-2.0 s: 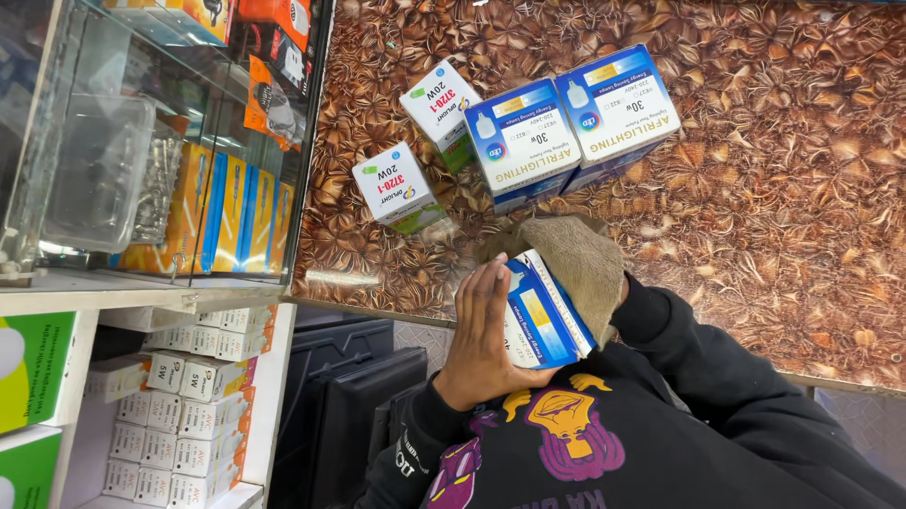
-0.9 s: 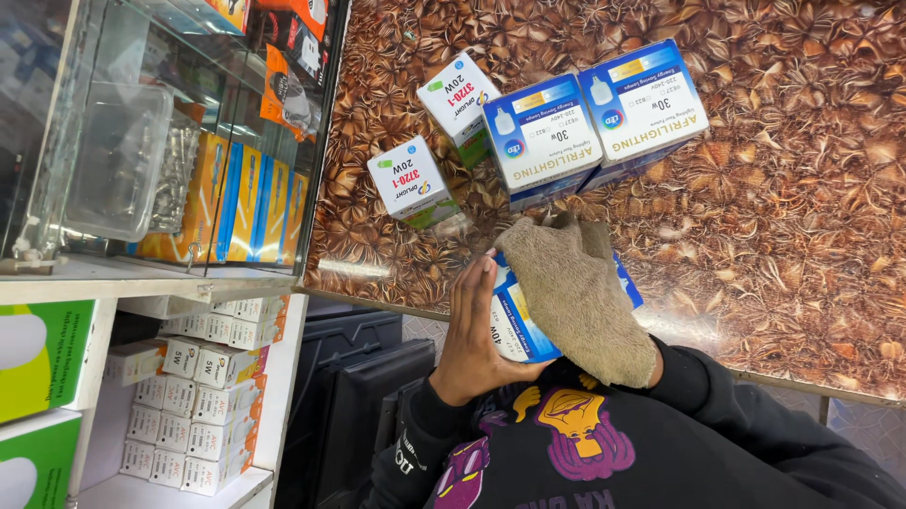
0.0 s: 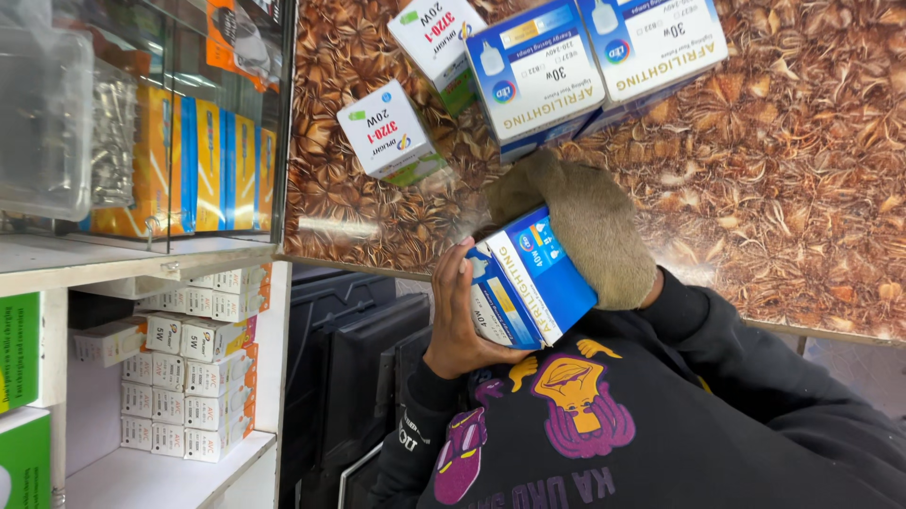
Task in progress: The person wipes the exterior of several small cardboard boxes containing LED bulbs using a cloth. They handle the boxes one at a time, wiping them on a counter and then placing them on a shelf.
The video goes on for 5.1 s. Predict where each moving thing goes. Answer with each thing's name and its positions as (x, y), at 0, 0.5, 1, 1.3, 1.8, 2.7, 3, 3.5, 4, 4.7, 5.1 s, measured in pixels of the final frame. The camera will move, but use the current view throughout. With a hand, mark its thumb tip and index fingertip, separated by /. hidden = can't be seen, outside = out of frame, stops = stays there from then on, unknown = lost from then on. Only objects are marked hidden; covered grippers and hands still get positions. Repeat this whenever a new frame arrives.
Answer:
tan cloth: (595, 223) (601, 212) (617, 214) (624, 213) (632, 218) (580, 235) (589, 219) (568, 239) (583, 221) (576, 240) (593, 224)
blue and white 40W bulb box: (529, 280) (535, 277) (539, 271) (519, 266) (518, 280) (531, 293) (541, 279) (522, 297) (530, 286) (526, 286) (535, 275)
left hand: (544, 339)/(468, 261) (539, 341)/(462, 266) (537, 346)/(451, 264) (506, 345)/(422, 251) (489, 326)/(391, 249) (565, 344)/(508, 257) (567, 333)/(510, 251) (558, 343)/(504, 256) (554, 344)/(496, 256) (550, 345)/(486, 265) (551, 348)/(486, 267)
right hand: (568, 241)/(563, 218) (571, 256)/(566, 232) (568, 254)/(565, 228) (557, 255)/(552, 228) (551, 257)/(547, 228) (552, 260)/(548, 228) (553, 251)/(550, 215) (538, 251)/(534, 213) (540, 252)/(536, 211) (530, 277)/(525, 210) (541, 278)/(534, 209)

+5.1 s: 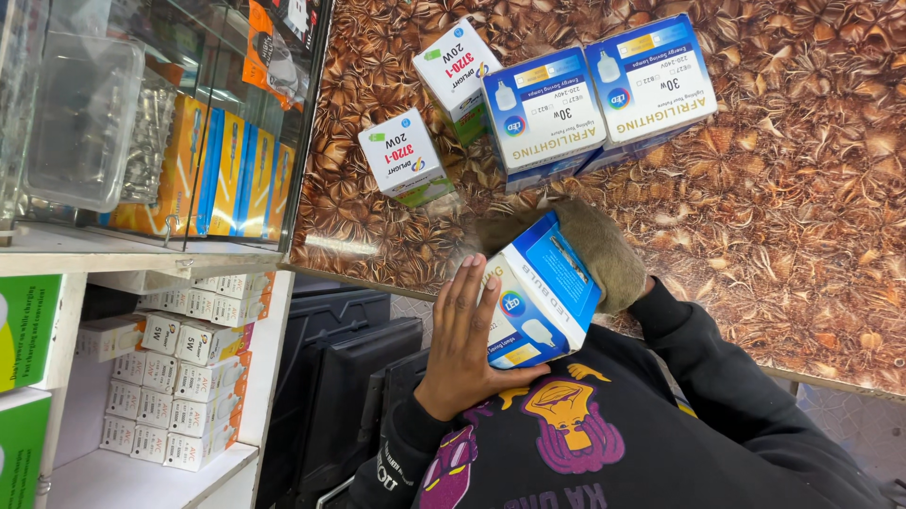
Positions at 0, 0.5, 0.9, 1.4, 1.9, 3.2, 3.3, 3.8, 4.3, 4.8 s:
tan cloth: (597, 247) (597, 249) (596, 238) (590, 242) (649, 240) (578, 251) (584, 246) (601, 233) (610, 232) (624, 232)
blue and white 40W bulb box: (541, 291) (524, 298) (503, 300) (493, 291) (530, 279) (517, 297) (520, 296) (533, 289) stops
left hand: (551, 365)/(496, 278) (537, 375)/(468, 284) (500, 383)/(415, 281) (482, 372)/(395, 283) (497, 392)/(430, 271) (520, 359)/(463, 259) (519, 359)/(464, 257) (523, 362)/(469, 258) (522, 365)/(468, 258) (510, 363)/(461, 255)
right hand: (546, 296)/(543, 230) (571, 317)/(546, 290) (607, 307)/(582, 311) (597, 232)/(571, 250) (606, 216)/(626, 200) (559, 249)/(552, 228) (562, 249)/(556, 228) (570, 240)/(567, 215) (582, 238)/(577, 209) (596, 250)/(591, 224)

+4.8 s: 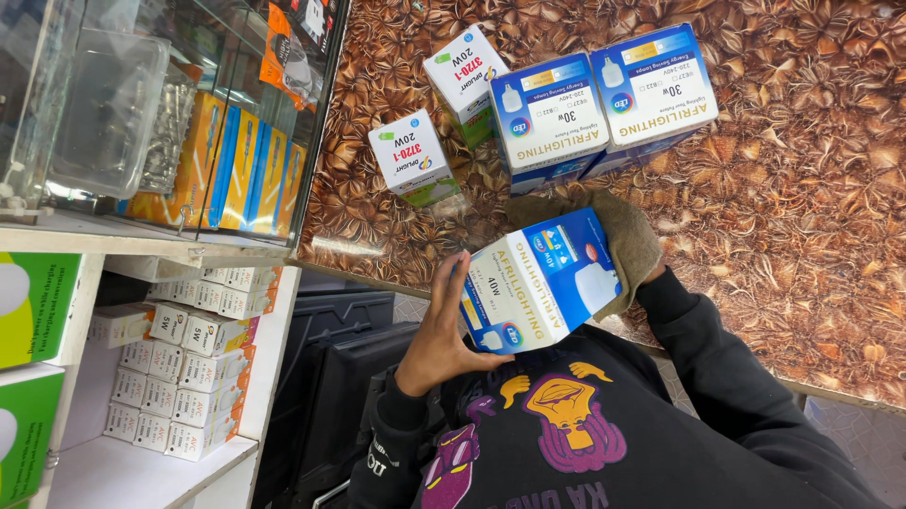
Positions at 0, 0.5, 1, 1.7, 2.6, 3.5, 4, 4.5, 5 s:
tan cloth: (628, 240) (635, 265) (622, 323) (591, 308) (605, 283) (471, 218) (505, 256) (505, 172) (520, 243)
blue and white 40W bulb box: (541, 283) (553, 283) (550, 276) (493, 257) (443, 231) (470, 179) (445, 204) (433, 224) (446, 205)
left hand: (511, 361)/(467, 252) (510, 364)/(463, 259) (494, 362)/(439, 257) (444, 369)/(370, 255) (461, 300)/(363, 243) (449, 278)/(398, 239) (440, 280)/(387, 235) (450, 278)/(382, 236) (452, 282)/(385, 235)
right hand: (601, 257)/(596, 232) (597, 252)/(590, 233) (611, 269)/(595, 261) (571, 232)/(540, 246) (535, 202)/(523, 240) (557, 212)/(549, 240) (558, 219)/(549, 244) (551, 220)/(542, 242) (552, 226)/(542, 245)

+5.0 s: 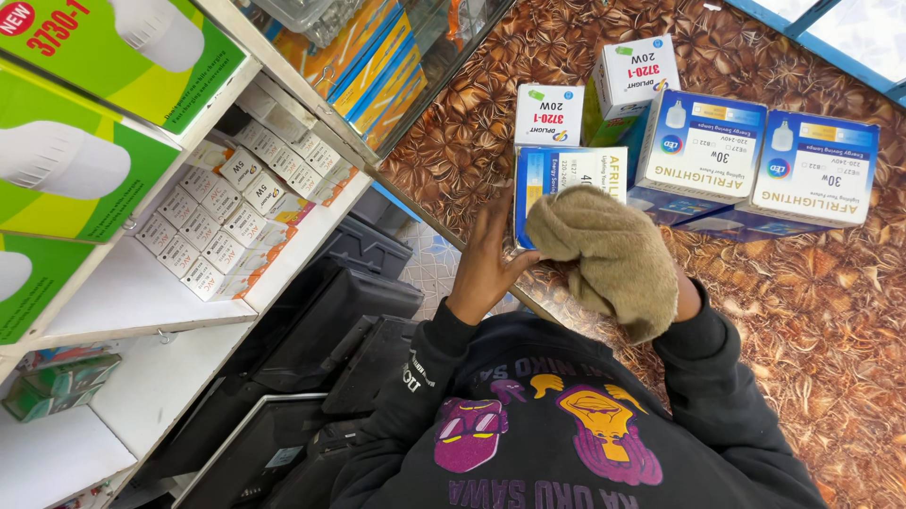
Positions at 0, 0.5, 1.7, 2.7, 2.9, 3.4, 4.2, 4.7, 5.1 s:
tan cloth: (606, 254) (623, 286) (595, 318) (611, 354) (642, 339) outside (770, 316) (776, 297) (744, 303)
blue and white 30W bulb box: hidden hidden hidden hidden hidden (630, 299) (675, 318) (673, 321) (683, 320)
left hand: (541, 255)/(509, 181) (545, 249)/(518, 182) outside (351, 290)/(205, 211) (417, 339)/(299, 224) (553, 372)/(543, 241) (646, 357)/(664, 265) (650, 356)/(681, 268) (654, 359)/(693, 272)
right hand: (647, 253)/(625, 266) (644, 257)/(622, 266) (549, 214)/(533, 221) (639, 278)/(613, 270) (701, 308)/(675, 294) (896, 377)/(899, 359) (766, 269)/(790, 272) (715, 276)/(727, 235) (734, 258)/(735, 241)

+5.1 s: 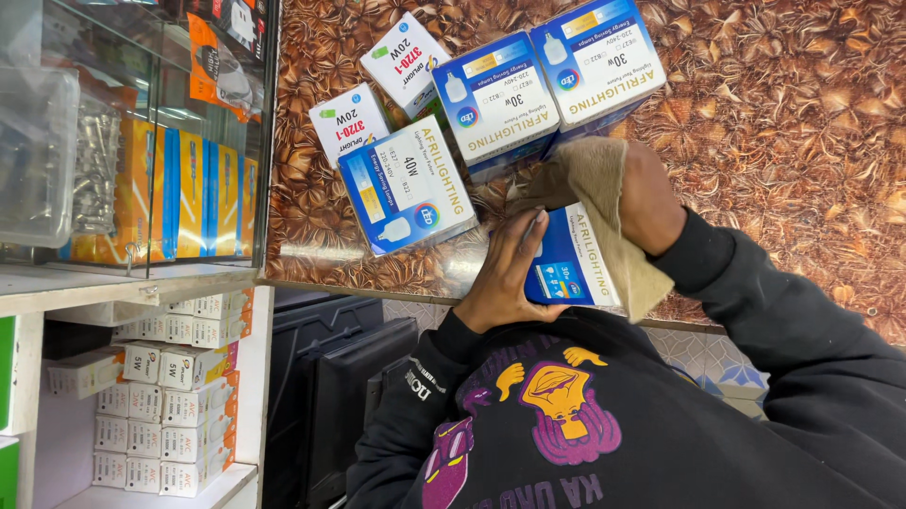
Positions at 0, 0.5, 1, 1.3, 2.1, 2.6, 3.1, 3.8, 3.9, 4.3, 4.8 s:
tan cloth: (606, 212) (590, 221) (635, 228) (642, 235) (720, 299) (629, 237) (608, 224) (655, 262) (657, 258) (676, 236) (590, 214)
blue and white 30W bulb box: (569, 257) (560, 266) (579, 253) (578, 248) (590, 242) (568, 237) (559, 228) (565, 229) (566, 230) (571, 234) (557, 243)
left hand: (572, 301)/(546, 216) (569, 300)/(537, 223) (572, 300)/(543, 227) (575, 301)/(545, 232) (572, 298)/(534, 241) (570, 295)/(518, 235) (569, 287)/(509, 231) (562, 290)/(500, 237) stops
right hand: (573, 180)/(567, 161) (574, 231)/(582, 189) (612, 219)/(622, 203) (635, 220)/(636, 213) (712, 276)/(711, 266) (618, 232)/(610, 199) (613, 219)/(581, 200) (661, 244)/(635, 261) (663, 234)/(638, 257) (703, 214)/(669, 223) (610, 203)/(581, 203)

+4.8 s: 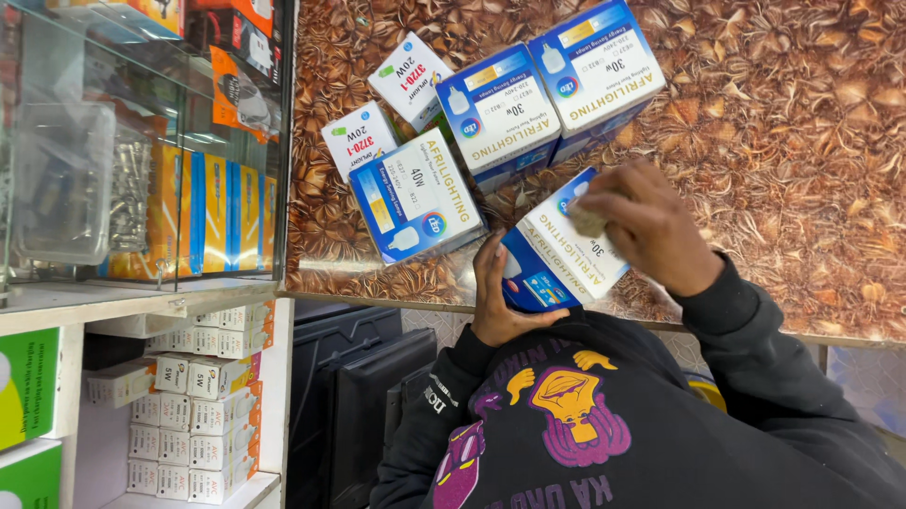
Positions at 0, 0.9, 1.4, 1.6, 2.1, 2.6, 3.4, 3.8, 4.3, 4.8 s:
tan cloth: (592, 216) (872, 186) (894, 251) (840, 230) (760, 216) (856, 213) (762, 177) (765, 194) (862, 210) (742, 212)
blue and white 30W bulb box: (561, 246) (596, 232) (653, 170) (654, 157) (656, 156) (744, 139) (726, 153) (732, 164) (746, 192) (717, 216)
left hand: (567, 308)/(501, 247) (584, 298)/(521, 232) (649, 246)/(578, 177) (659, 238)/(584, 170) (661, 236)/(588, 167) (752, 231)/(669, 125) (747, 213)/(694, 119) (775, 243)/(700, 121) (745, 246)/(736, 143) (733, 269)/(689, 177)
right hand: (611, 205)/(582, 206) outside outside outside outside/(893, 172) (839, 226)/(824, 209) (808, 172)/(791, 167) (805, 158)/(785, 158) (867, 57)/(817, 75) (680, 175)/(677, 146)

